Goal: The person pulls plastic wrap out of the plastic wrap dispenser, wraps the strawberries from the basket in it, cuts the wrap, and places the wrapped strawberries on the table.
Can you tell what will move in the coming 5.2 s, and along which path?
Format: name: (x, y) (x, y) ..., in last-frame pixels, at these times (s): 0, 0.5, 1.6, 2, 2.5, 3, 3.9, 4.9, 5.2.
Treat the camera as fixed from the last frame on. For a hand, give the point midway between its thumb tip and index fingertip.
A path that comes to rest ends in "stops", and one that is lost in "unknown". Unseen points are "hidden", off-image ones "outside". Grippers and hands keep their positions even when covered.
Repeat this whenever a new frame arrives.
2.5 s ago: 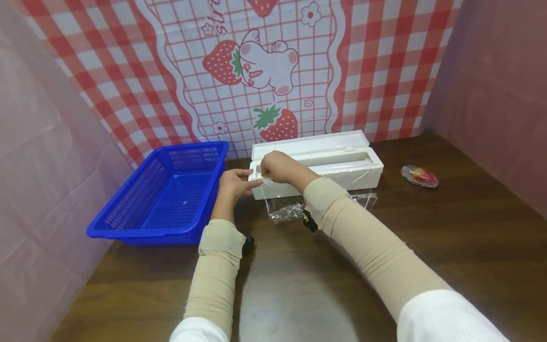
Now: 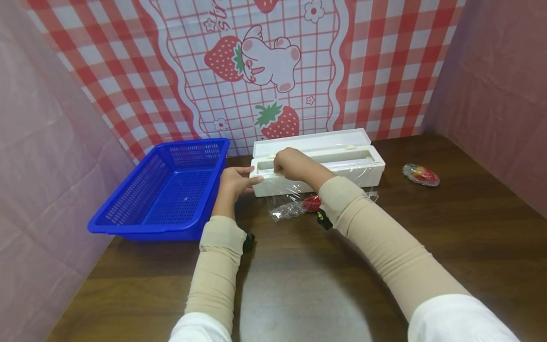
right hand: (285, 173) (284, 173) (296, 172) (301, 171) (308, 170) (313, 169) (320, 169) (335, 167) (338, 167)

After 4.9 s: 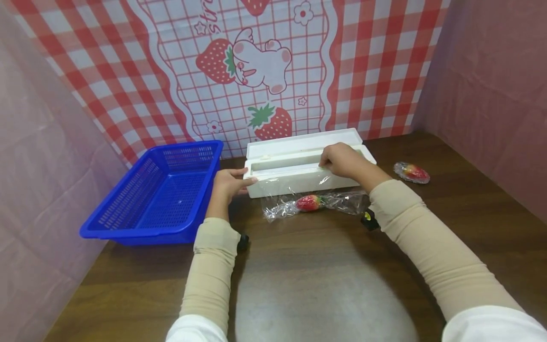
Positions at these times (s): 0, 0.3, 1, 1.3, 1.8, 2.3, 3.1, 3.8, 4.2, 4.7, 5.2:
right hand: (327, 167) (330, 166) (337, 166) (340, 166) (343, 165) (346, 165) (352, 164) (361, 163) (364, 162) (367, 162) (372, 161)

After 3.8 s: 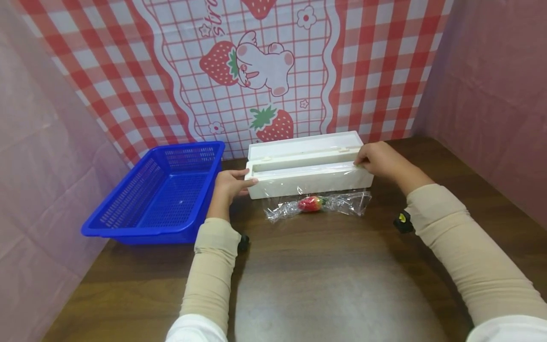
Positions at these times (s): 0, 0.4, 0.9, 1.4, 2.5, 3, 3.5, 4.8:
red strawberry: (310, 204) (310, 204) (310, 204) (310, 204) (309, 203) (309, 212) (312, 219) (313, 223)
sheet of clear plastic wrap: (318, 203) (318, 203) (318, 203) (318, 203) (301, 204) (303, 208) (306, 214) (312, 216)
left hand: (259, 175) (259, 175) (259, 175) (258, 176) (259, 175) (263, 168) (285, 168) (305, 220)
right hand: (362, 165) (365, 165) (368, 165) (372, 164) (318, 203) (318, 211) (322, 217) (328, 219)

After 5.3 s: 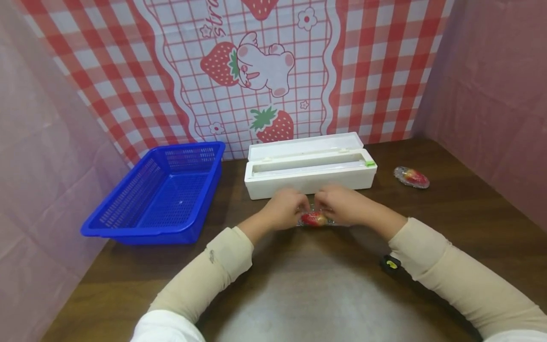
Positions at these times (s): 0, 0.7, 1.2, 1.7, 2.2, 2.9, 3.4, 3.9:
red strawberry: (314, 219) (314, 213) (314, 207) (313, 208) (311, 208) (315, 190) (316, 179) (308, 177)
sheet of clear plastic wrap: (314, 219) (316, 213) (314, 208) (311, 210) (302, 210) (308, 190) (310, 181) (308, 177)
left hand: (309, 211) (312, 208) (312, 206) (307, 204) (300, 191) (296, 180) (297, 169) (304, 166)
right hand: (326, 210) (331, 209) (327, 207) (327, 203) (315, 206) (319, 193) (321, 183) (313, 180)

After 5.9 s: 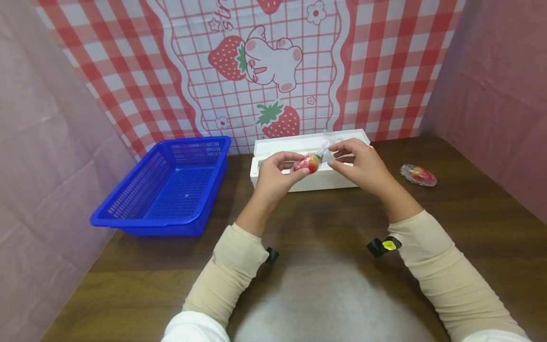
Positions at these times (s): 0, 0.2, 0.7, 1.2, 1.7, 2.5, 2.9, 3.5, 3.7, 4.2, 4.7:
red strawberry: (308, 165) (309, 165) (311, 164) (312, 166) (311, 166) (310, 170) (311, 169) (321, 165) (337, 166) (388, 171) (411, 185)
sheet of clear plastic wrap: (317, 158) (316, 157) (315, 159) (314, 161) (312, 163) (312, 167) (314, 167) (323, 164) (339, 165) (389, 171) (411, 185)
left hand: (311, 164) (313, 162) (314, 161) (301, 146) (303, 155) (315, 160) (314, 164) (323, 162) (331, 167) (337, 180) (342, 202)
right hand: (334, 158) (330, 156) (327, 158) (328, 161) (329, 160) (325, 164) (327, 161) (340, 162) (356, 162) (403, 171) (427, 184)

